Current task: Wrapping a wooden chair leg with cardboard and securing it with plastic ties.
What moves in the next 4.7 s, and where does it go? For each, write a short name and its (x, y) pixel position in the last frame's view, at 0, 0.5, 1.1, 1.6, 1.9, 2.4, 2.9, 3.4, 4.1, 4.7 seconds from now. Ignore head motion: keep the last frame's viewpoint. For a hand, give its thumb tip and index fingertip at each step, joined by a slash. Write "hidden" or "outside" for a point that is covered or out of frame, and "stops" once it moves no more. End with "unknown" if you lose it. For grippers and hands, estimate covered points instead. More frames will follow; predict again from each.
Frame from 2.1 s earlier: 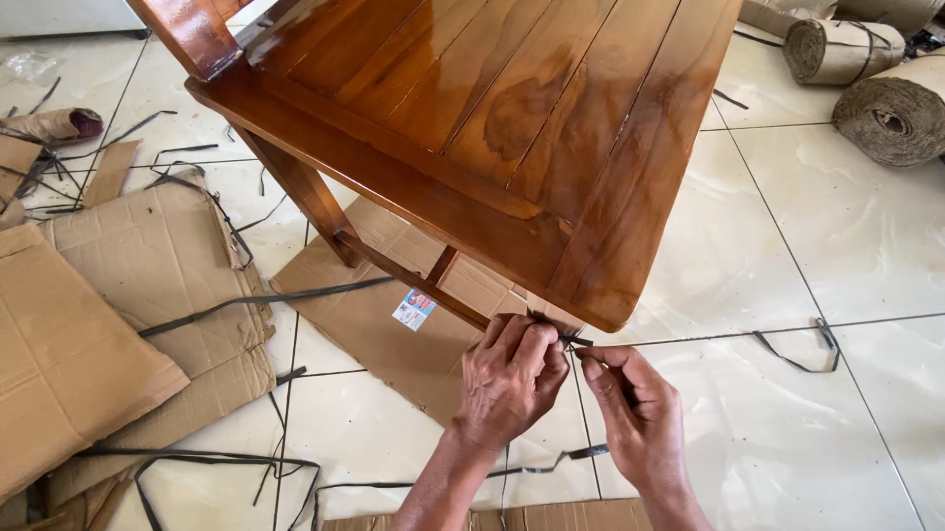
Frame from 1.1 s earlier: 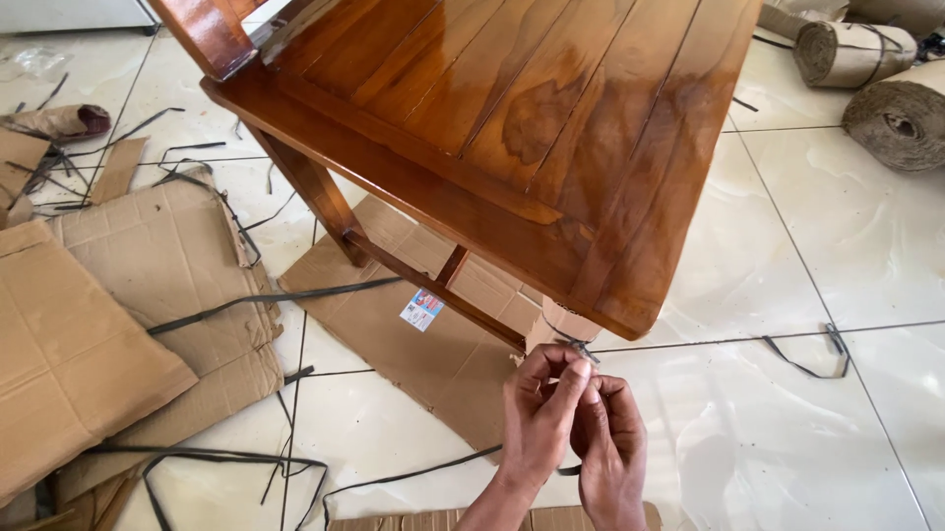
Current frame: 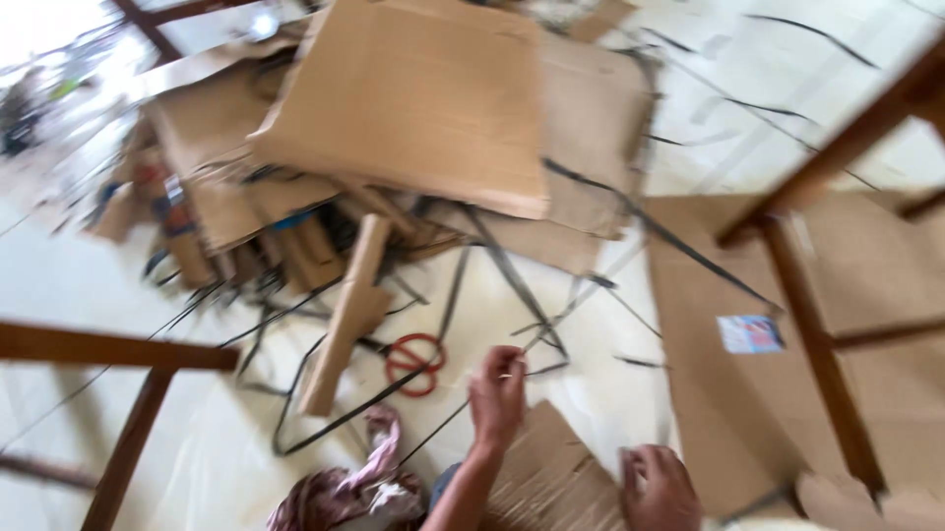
red-handled scissors: (406, 361) (406, 361) (573, 367) (688, 401) (731, 465) (828, 523) outside outside outside outside
black plastic tie: (539, 369) (635, 353) (635, 353) (635, 353) (658, 425) (704, 434) (704, 434) (719, 453) (731, 457) (777, 503)
long black plastic strip: (413, 376) (413, 376) (413, 376) outside outside outside outside outside stops
left hand: (522, 362)/(522, 353) (441, 380)/(436, 367) (580, 418)/(577, 414) (682, 505)/(687, 502) (653, 389)/(671, 362) (851, 500)/(873, 489) outside outside outside (932, 487)/(925, 497)
right hand: (624, 456)/(633, 461) (540, 492)/(543, 494) (627, 375)/(564, 377) (663, 444)/(662, 415) (714, 478)/(690, 438) outside/(783, 514) outside outside outside outside

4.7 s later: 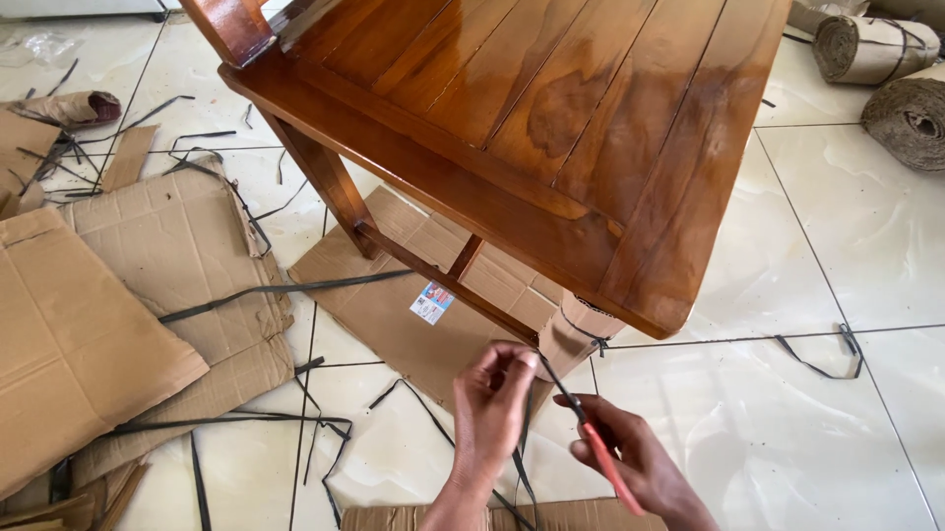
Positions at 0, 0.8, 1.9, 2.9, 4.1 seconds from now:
red-handled scissors: (589, 432) (586, 442) (622, 438) stops
black plastic tie: (520, 428) (525, 425) (522, 423) (522, 457) (498, 446)
left hand: (533, 358)/(538, 366) (525, 391)/(525, 383) (600, 363)/(586, 315) (532, 296)/(564, 287) (552, 380)/(556, 374)
right hand: (563, 445)/(553, 408) (625, 448)/(612, 422) (561, 369)/(580, 343) (607, 358)/(603, 373) (585, 383)/(586, 367)

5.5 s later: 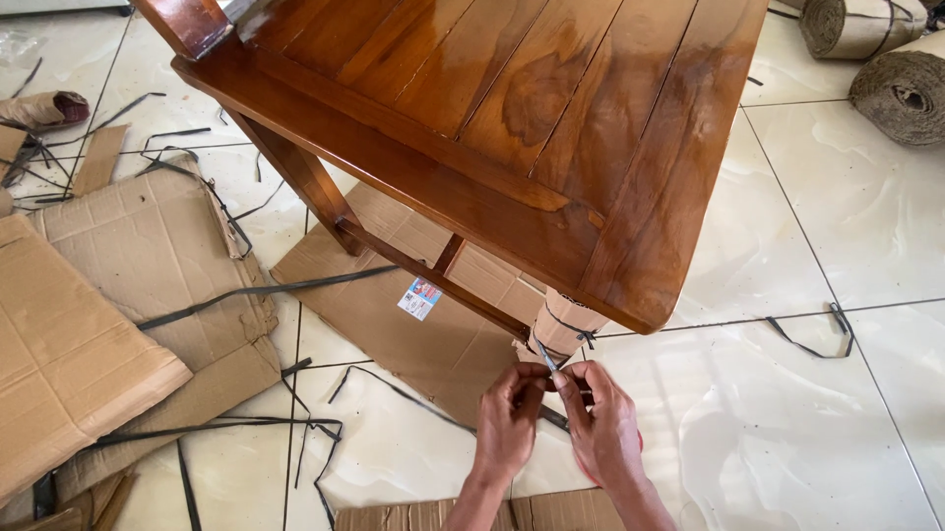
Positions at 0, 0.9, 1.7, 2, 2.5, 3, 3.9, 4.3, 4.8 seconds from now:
black plastic tie: (539, 381) (545, 371) (546, 365) (551, 372) (548, 357) (559, 356) (541, 378) (554, 355) (556, 360)
left hand: (540, 387)/(548, 374) (548, 369)/(552, 381) (558, 375)/(562, 381) (558, 377)/(560, 387) (537, 359)/(538, 370) (542, 356)/(544, 361) (548, 383)/(544, 407) (545, 357)/(534, 378) (555, 375)/(561, 367)
right hand: (557, 380)/(564, 386) (568, 371)/(581, 371) (550, 370)/(555, 376) (569, 372)/(559, 373) (604, 345)/(597, 357) (597, 332)/(595, 342) (601, 342)/(600, 359) (602, 348)/(596, 367) (571, 364)/(565, 362)

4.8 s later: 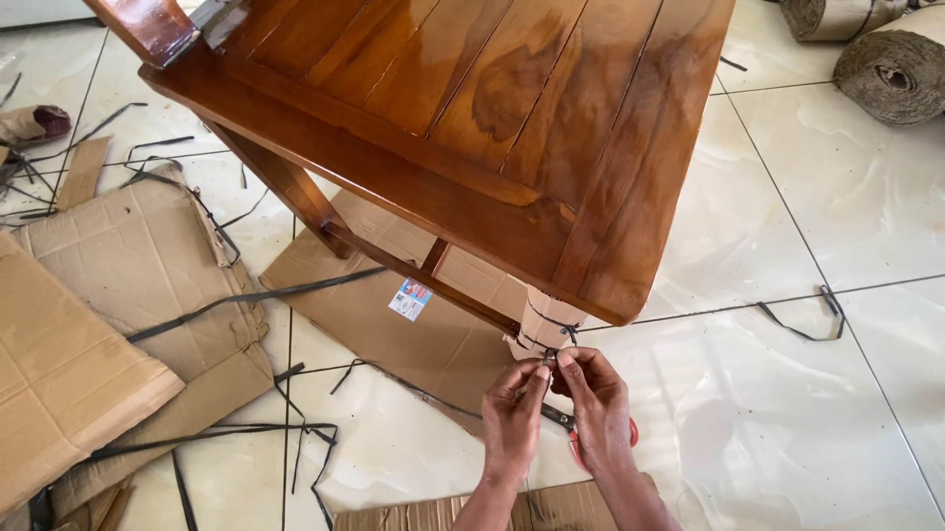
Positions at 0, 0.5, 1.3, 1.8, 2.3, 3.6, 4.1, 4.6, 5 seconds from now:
left hand: (547, 374)/(553, 365) (547, 394)/(559, 380) (538, 398)/(543, 390) (541, 402)/(547, 385) (534, 381)/(535, 353) (538, 374)/(537, 367) (544, 375)/(549, 366) (542, 369)/(549, 366) (545, 365)/(546, 361)
right hand: (563, 362)/(557, 360) (548, 378)/(553, 371) (543, 391)/(545, 386) (558, 383)/(540, 359) (559, 378)/(551, 361) (555, 388)/(553, 366) (559, 386)/(555, 370) (549, 383)/(547, 370) (568, 387)/(566, 388)

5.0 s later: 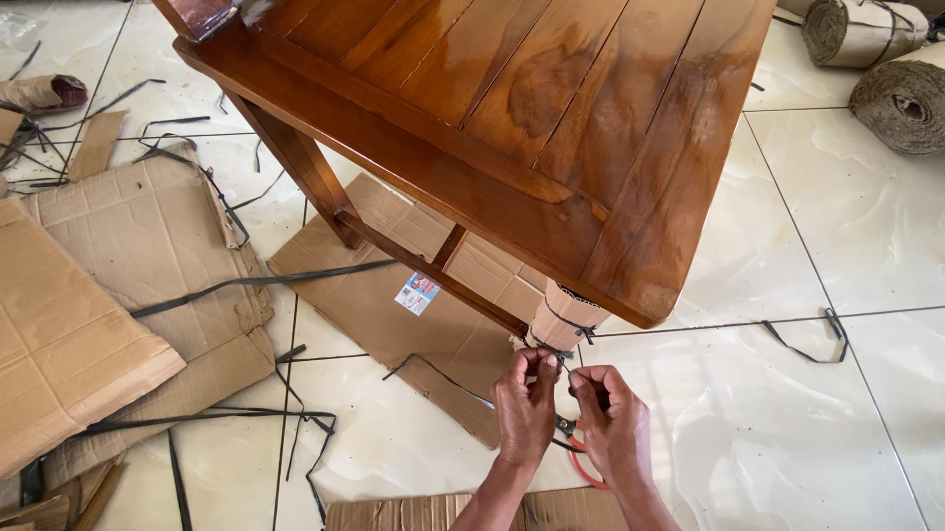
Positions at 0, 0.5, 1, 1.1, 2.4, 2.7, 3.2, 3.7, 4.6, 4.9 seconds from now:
red-handled scissors: (576, 440) (576, 440) (576, 440) (576, 440) (584, 435) (577, 436) (593, 451) (586, 436) (571, 431) (568, 434)
black plastic tie: (561, 364) (569, 371) (567, 380) (567, 380) (531, 378) (528, 381) (523, 387) (519, 382) (492, 388) (447, 388)
left hand: (554, 361)/(554, 357) (568, 373)/(578, 379) (566, 361)/(569, 366) (567, 360)/(570, 361) (553, 372)/(552, 374) (545, 373)/(544, 375) (541, 374)/(540, 375) (537, 376)/(536, 377) (520, 378)/(522, 379) (477, 371)/(483, 374)
right hand: (574, 384)/(572, 384) (575, 394)/(570, 395) (576, 400)/(568, 401) (572, 405)/(564, 405) (583, 456)/(593, 427) (588, 459)/(584, 427) (582, 467)/(571, 447) (581, 443)/(569, 432) (555, 443)/(564, 434) (583, 458)/(583, 429)

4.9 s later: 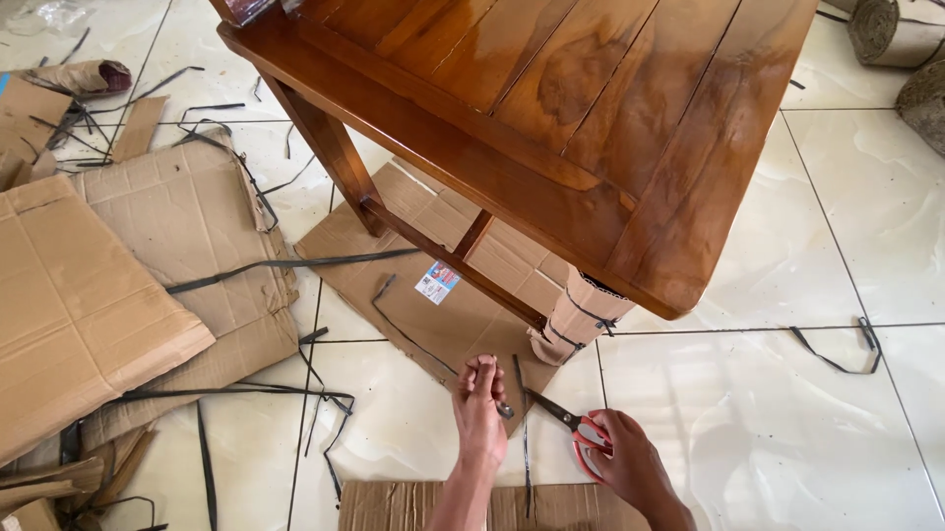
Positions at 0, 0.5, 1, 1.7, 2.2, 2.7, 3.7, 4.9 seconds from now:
black plastic tie: (461, 378) (502, 407) (514, 405) (513, 395) (484, 414) (556, 367) stops
left hand: (491, 363)/(497, 366) (535, 383)/(535, 379) (558, 379)/(552, 344) (606, 353)/(570, 316) (616, 351)/(570, 317) (565, 354)/(570, 352) (538, 358)/(539, 358) (555, 389)/(564, 389)
right hand: (593, 454)/(595, 426) (558, 426)/(551, 430) (564, 379)/(580, 349) (552, 360)/(563, 352) (568, 363)/(582, 349) (587, 355)/(591, 363) (586, 356)/(584, 360) (555, 372)/(565, 380)

